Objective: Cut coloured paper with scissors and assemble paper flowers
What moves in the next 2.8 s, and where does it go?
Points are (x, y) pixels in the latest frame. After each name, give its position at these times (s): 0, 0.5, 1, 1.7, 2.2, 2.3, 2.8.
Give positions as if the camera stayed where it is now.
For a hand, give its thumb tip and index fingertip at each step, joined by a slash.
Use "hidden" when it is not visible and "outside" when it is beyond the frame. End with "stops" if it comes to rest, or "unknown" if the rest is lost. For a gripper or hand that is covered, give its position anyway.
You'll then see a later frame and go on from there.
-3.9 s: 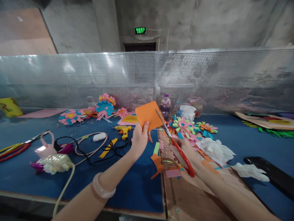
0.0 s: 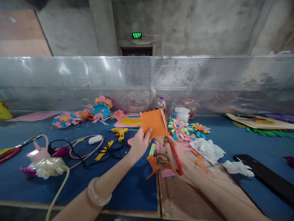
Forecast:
red-handled scissors: hidden (175, 136) (181, 133) (179, 131) (183, 129) (180, 130) (177, 133)
orange paper sheet: (153, 124) (142, 113) (149, 119) stops
narrow orange paper strip: hidden (159, 148) (159, 148) (163, 135) (166, 141) (166, 142) (166, 137)
left hand: (152, 129)/(152, 130) (143, 117)/(144, 120) (149, 123)/(147, 122) (164, 138)/(160, 138) (166, 149)/(166, 150) (165, 146)/(169, 151) (166, 140)/(169, 141)

